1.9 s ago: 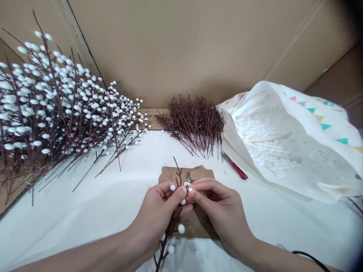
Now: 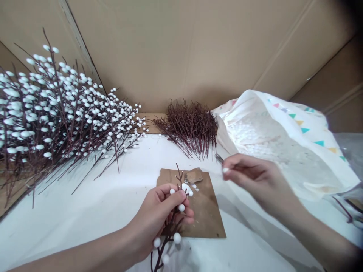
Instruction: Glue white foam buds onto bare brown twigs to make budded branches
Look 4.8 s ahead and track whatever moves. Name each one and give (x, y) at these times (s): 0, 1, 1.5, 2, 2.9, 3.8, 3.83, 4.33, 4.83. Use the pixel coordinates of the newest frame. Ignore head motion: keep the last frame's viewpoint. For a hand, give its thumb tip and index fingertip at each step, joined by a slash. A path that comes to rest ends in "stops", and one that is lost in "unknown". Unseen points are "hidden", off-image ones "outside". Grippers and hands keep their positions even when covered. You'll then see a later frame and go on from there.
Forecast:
brown twig with white buds: (170, 225) (169, 228) (168, 230) (171, 231) (170, 230) (164, 233) (164, 232) (160, 234) (159, 237)
white foam bud: hidden (192, 202) (192, 206) (197, 207) (192, 204) (191, 212) (190, 212) (186, 215) (186, 218)
white foam bud: (226, 171) (190, 195) (190, 199) (193, 202) (189, 200) (189, 207) (188, 207) (185, 210) (185, 213)
left hand: (187, 190)/(185, 203) (192, 196)/(187, 207) (194, 199)/(185, 207) (196, 202)/(187, 207) (187, 188)/(182, 200) (192, 194)/(188, 207) (192, 195)/(188, 207) (188, 199)/(187, 211) (188, 200)/(187, 214)
right hand: (223, 169)/(226, 174) (187, 202)/(189, 201) (188, 213)/(191, 206) (219, 182)/(216, 184) (252, 157)/(255, 161) (184, 190)/(189, 190) (184, 189)/(189, 190) (184, 192)/(188, 192) (184, 201)/(188, 196)

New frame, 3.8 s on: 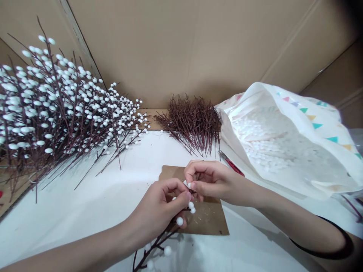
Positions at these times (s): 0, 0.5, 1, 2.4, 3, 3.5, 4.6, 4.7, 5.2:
brown twig with white buds: (166, 230) (162, 232) (161, 235) (173, 230) (171, 235) (173, 235) stops
white foam bud: (193, 210) (189, 212) (188, 216) (195, 214) (192, 217) (194, 220) stops
white foam bud: (191, 205) (188, 208) (188, 211) (190, 209) (187, 211) (189, 216) (187, 219) (187, 219) (190, 219)
white foam bud: (189, 186) (188, 187) (187, 191) (183, 188) (181, 190) (182, 193) (182, 196) stops
white foam bud: hidden hidden hidden hidden (225, 181) (196, 187) (191, 198) stops
left hand: (195, 192)/(191, 205) (191, 196)/(189, 209) (191, 198)/(190, 211) (192, 192)/(187, 199) (191, 195)/(183, 202) (195, 197)/(187, 202) (197, 201)/(187, 207) stops
right hand: (186, 187)/(191, 188) (186, 190)/(191, 189) (186, 199)/(191, 194) unknown

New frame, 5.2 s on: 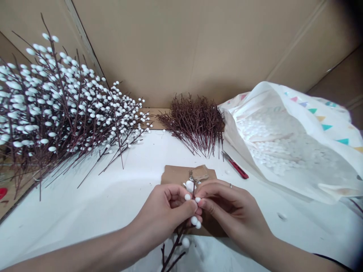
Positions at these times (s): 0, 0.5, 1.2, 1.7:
right hand: (200, 198)/(196, 205) (200, 198)/(197, 206) (196, 200)/(196, 211) (198, 198)/(198, 212)

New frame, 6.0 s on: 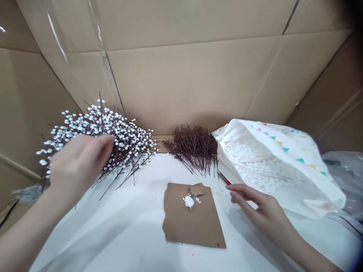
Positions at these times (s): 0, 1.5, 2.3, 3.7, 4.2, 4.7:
bare brown twig: hidden (192, 131) (223, 155) (170, 160) (180, 154) (192, 136)
right hand: (232, 194)/(227, 192) (203, 159)/(202, 166) (238, 192)/(234, 196) (185, 203)/(181, 207) (189, 194)/(185, 196) (197, 186)/(197, 197)

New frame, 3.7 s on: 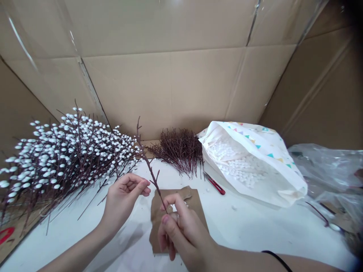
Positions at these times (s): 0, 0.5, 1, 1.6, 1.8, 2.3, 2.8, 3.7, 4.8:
bare brown twig: (150, 168) (161, 161) (170, 142) (156, 143) (147, 145) (147, 153) (147, 144) (163, 179) (174, 142)
left hand: (148, 179)/(145, 183) (150, 184)/(148, 187) (154, 191)/(152, 201) (160, 205)/(168, 208) (160, 209)/(168, 206) (158, 217)/(168, 218) (157, 224)/(170, 221) (162, 204)/(169, 214) (159, 221)/(157, 227)
right hand: (164, 213)/(163, 217) (169, 202)/(167, 204) (176, 193)/(177, 204) (166, 201)/(171, 212) (168, 203)/(169, 213) (163, 204)/(168, 218) (168, 202)/(174, 219) (167, 193)/(177, 207) (160, 215)/(169, 222)

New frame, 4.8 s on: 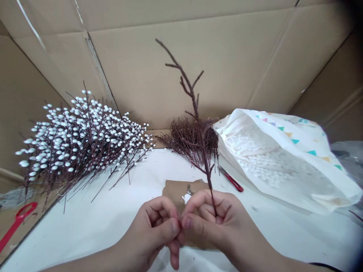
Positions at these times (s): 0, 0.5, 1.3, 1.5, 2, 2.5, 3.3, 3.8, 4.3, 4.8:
bare brown twig: (199, 127) (181, 134) (160, 146) (170, 139) (139, 147) (137, 152) (97, 215) (114, 180) (148, 151) (144, 179)
left hand: (179, 220)/(175, 225) (177, 212)/(170, 226) (180, 220)/(173, 232) (179, 216)/(174, 230) (182, 214)/(173, 231) (185, 223)/(174, 233) (181, 227)/(174, 247) (189, 228)/(177, 262) (181, 240)/(176, 250) (166, 224)/(169, 236)
right hand: (185, 219)/(192, 223) (179, 219)/(180, 225) (176, 220)/(184, 236) (178, 217)/(186, 231) (174, 222)/(184, 230) (176, 228)/(190, 235) (182, 230)/(179, 238) (178, 232)/(187, 240) (179, 215)/(186, 237) (176, 214)/(173, 240)

